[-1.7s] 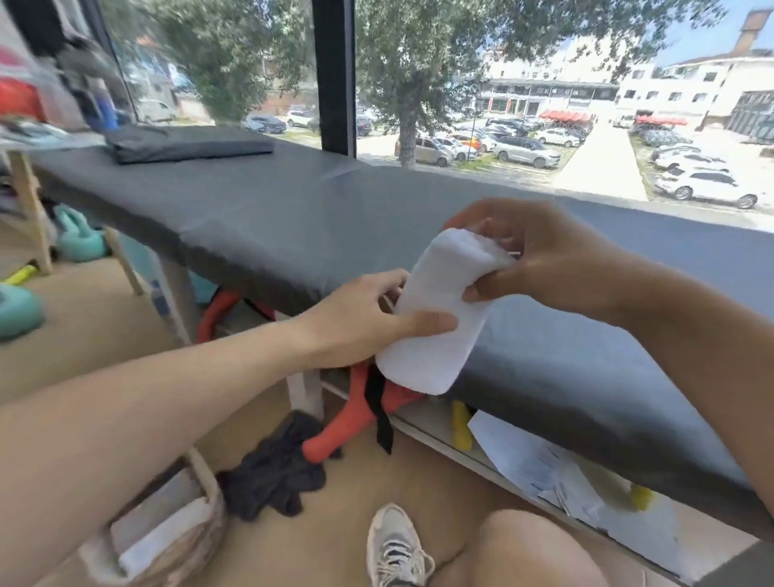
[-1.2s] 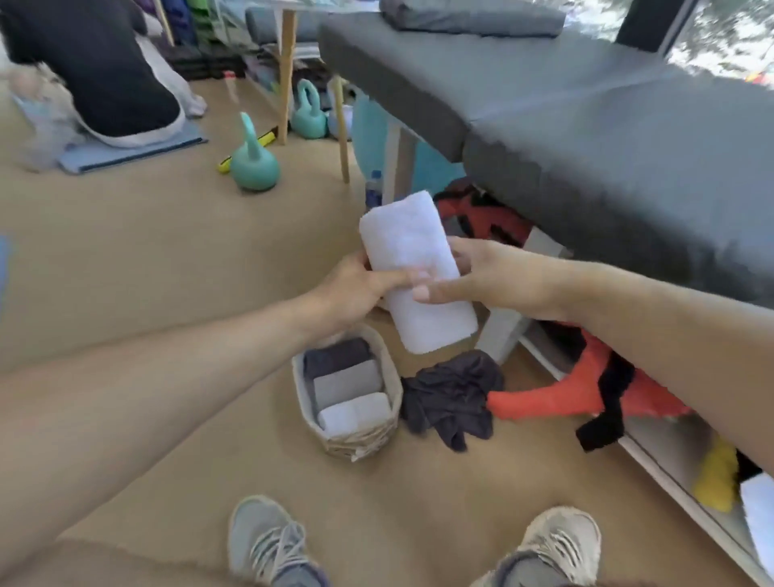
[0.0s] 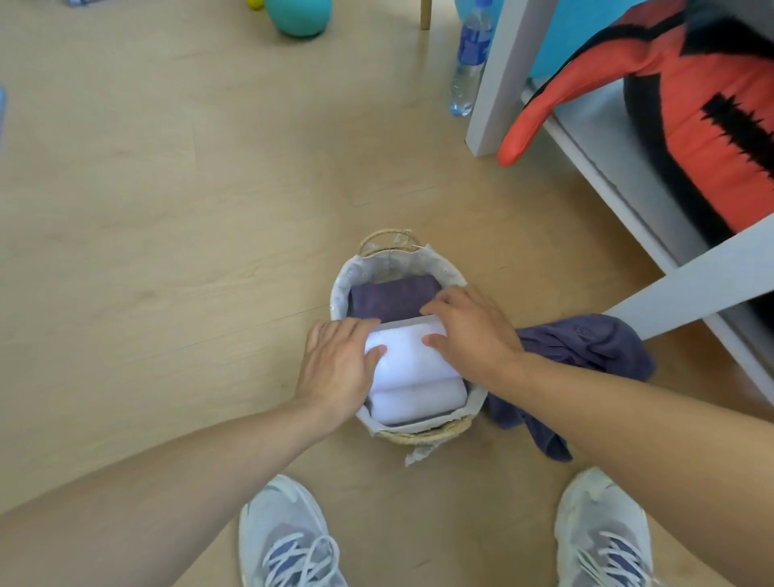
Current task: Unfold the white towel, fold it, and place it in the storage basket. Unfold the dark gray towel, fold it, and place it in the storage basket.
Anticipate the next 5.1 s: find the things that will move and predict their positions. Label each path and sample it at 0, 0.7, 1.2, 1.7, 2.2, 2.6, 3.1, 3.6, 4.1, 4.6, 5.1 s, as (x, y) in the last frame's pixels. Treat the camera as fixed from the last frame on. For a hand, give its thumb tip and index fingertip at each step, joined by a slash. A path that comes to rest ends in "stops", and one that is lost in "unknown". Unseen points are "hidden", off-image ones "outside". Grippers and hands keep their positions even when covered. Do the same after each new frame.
folded white towel: (405, 353) (405, 374) (415, 358) (423, 362) (419, 378) (422, 371) (415, 380) (420, 362) (432, 373) stops
dark gray towel: (577, 353) (577, 353) (577, 353) (577, 353) (577, 353) (577, 353) (577, 353) (577, 353) (577, 353) (550, 391) (625, 414)
left hand: (383, 342)/(377, 325) (410, 401)/(381, 334) (431, 398)/(386, 305) (423, 372)/(395, 344) (425, 370)/(388, 372) (403, 370)/(399, 339) (405, 400)/(398, 349) (428, 374)/(404, 326) (448, 355)/(431, 305) (470, 355)/(450, 308) (671, 392)/(616, 340)
right hand: (426, 332)/(422, 310) (418, 394)/(410, 336) (417, 386)/(420, 308) (443, 388)/(438, 327) (436, 374)/(445, 357) (439, 359)/(426, 344) (422, 396)/(425, 366) (422, 380)/(424, 330) (549, 334)/(535, 297) (575, 368)/(565, 359) (654, 346)/(681, 368)

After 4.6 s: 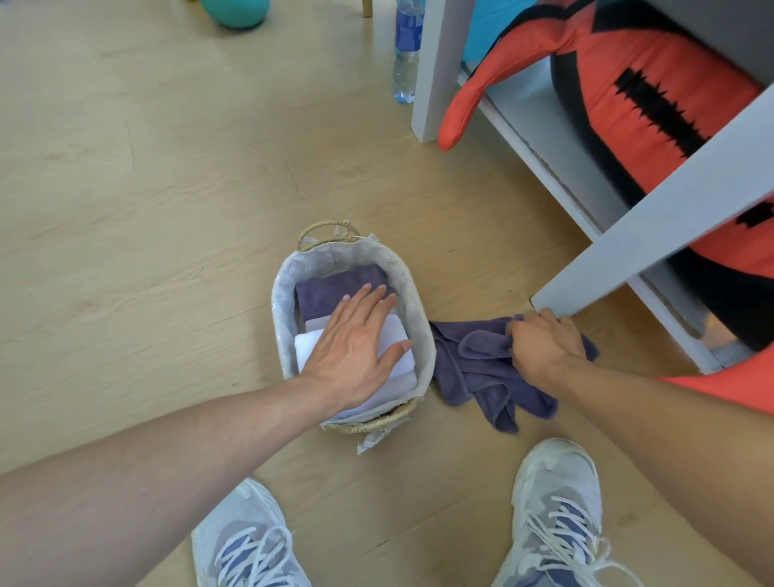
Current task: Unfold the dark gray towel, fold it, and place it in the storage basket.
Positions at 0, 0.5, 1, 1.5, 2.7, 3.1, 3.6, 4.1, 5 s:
dark gray towel: (498, 367) (728, 503) hidden hidden hidden hidden hidden hidden hidden
left hand: (408, 337)/(391, 293) (564, 351)/(528, 308) unknown
right hand: (518, 342)/(511, 334) (551, 309)/(576, 328) unknown

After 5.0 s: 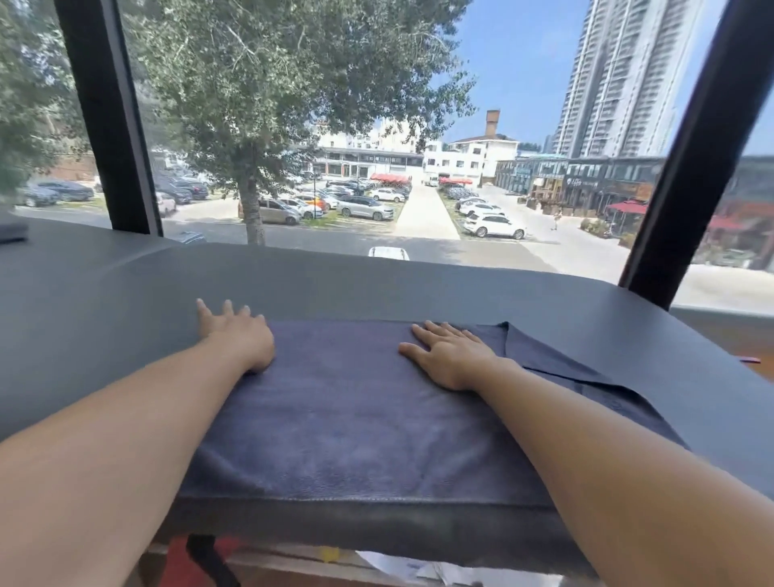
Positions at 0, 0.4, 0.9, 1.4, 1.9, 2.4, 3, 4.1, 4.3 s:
dark gray towel: (405, 411) (387, 394) (405, 412) (422, 417) (382, 420) (369, 412) (346, 426) (332, 425) (329, 426)
left hand: (257, 336)/(257, 314) (588, 412)/(558, 378) (746, 534)/(739, 472) unknown
right hand: (402, 342)/(414, 323) (568, 345)/(556, 341) (597, 342)/(600, 345) (635, 305)/(625, 308) (489, 219)/(487, 216) (313, 289)/(305, 280) (291, 316)/(302, 320) (277, 315)/(294, 325) (275, 313)/(293, 323)

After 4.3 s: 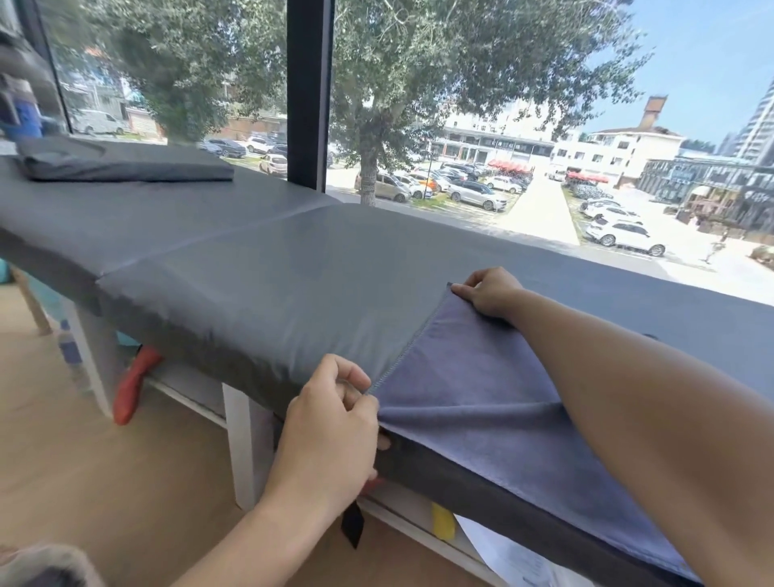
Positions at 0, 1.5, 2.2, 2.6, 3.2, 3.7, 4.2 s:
dark gray towel: (514, 415) (542, 411) (537, 409) (559, 406) (580, 419) (567, 423) (573, 422)
left hand: (361, 395)/(368, 386) (517, 330)/(504, 315) (493, 303)/(472, 279) (541, 370)/(534, 338) (581, 419)/(547, 343) (488, 503)/(505, 401) (537, 535)/(522, 413)
right hand: (448, 283)/(463, 298) (626, 337)/(644, 351) (632, 332)/(651, 338) (676, 426)/(698, 374) (687, 479)/(698, 398) (622, 577)/(608, 464) (759, 568)/(696, 510)

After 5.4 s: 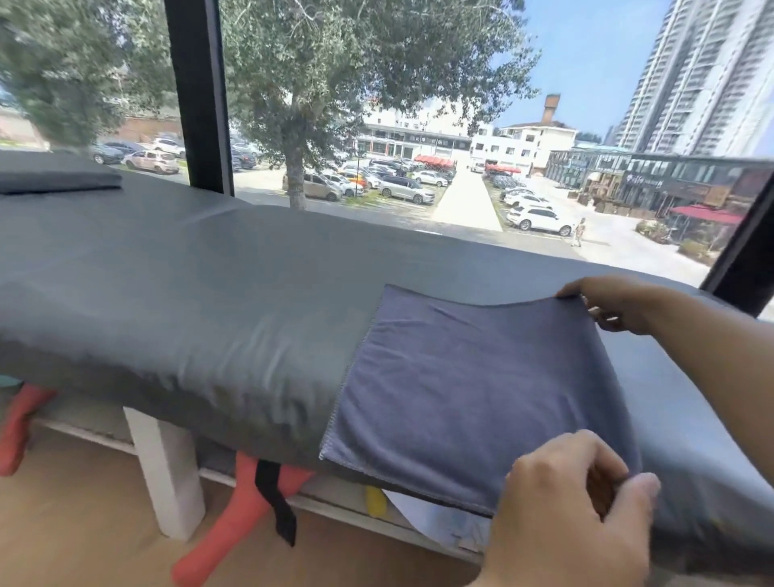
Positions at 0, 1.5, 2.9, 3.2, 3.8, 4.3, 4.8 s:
dark gray towel: (478, 393) (465, 404) (477, 405) (461, 387) (468, 391) (507, 411) (509, 385)
left hand: (663, 476)/(623, 485) (402, 436)/(391, 465) (493, 453)/(479, 394) (501, 521)/(529, 432) (488, 482)/(510, 462) (511, 541)/(505, 363) (476, 332)/(471, 368)
right hand: (557, 300)/(570, 300) (421, 279)/(434, 293) (459, 340)/(460, 335) (494, 337)/(498, 327) (573, 455)/(486, 410) (578, 409)/(574, 427) (548, 331)/(530, 336)

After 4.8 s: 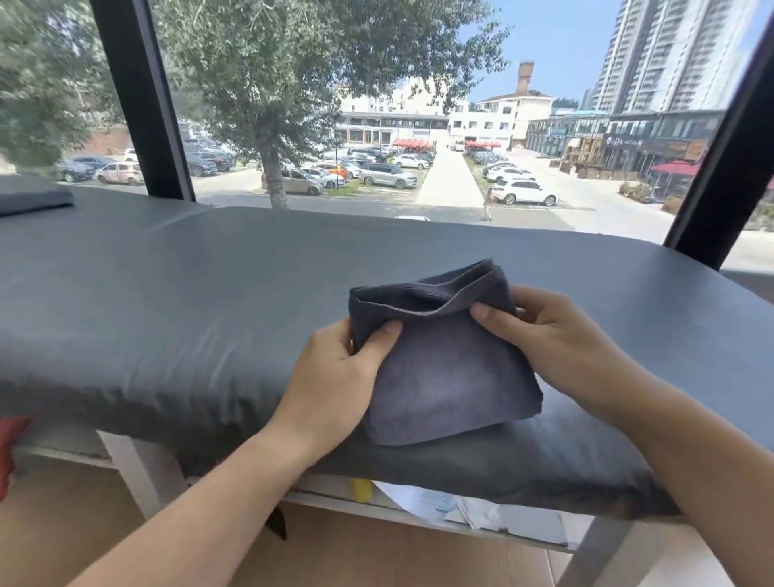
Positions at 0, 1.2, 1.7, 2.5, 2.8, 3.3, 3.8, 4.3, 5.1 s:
dark gray towel: (444, 361) (446, 362) (448, 339) (425, 362) (423, 364) (426, 368) (440, 371) (440, 376) (436, 366)
left hand: (401, 313)/(402, 349) (419, 318)/(391, 300) (437, 292)/(425, 299) (401, 451)/(373, 389) (388, 427)/(390, 355) (386, 439)/(388, 407) (419, 354)/(423, 319) (436, 402)/(420, 321) (399, 352)/(370, 330)
right hand: (475, 305)/(459, 311) (463, 319)/(467, 314) (466, 271)/(454, 292) (468, 405)/(456, 365) (468, 416)/(446, 376) (478, 429)/(482, 415) (449, 331)/(433, 327) (452, 357)/(452, 303) (469, 356)/(448, 312)

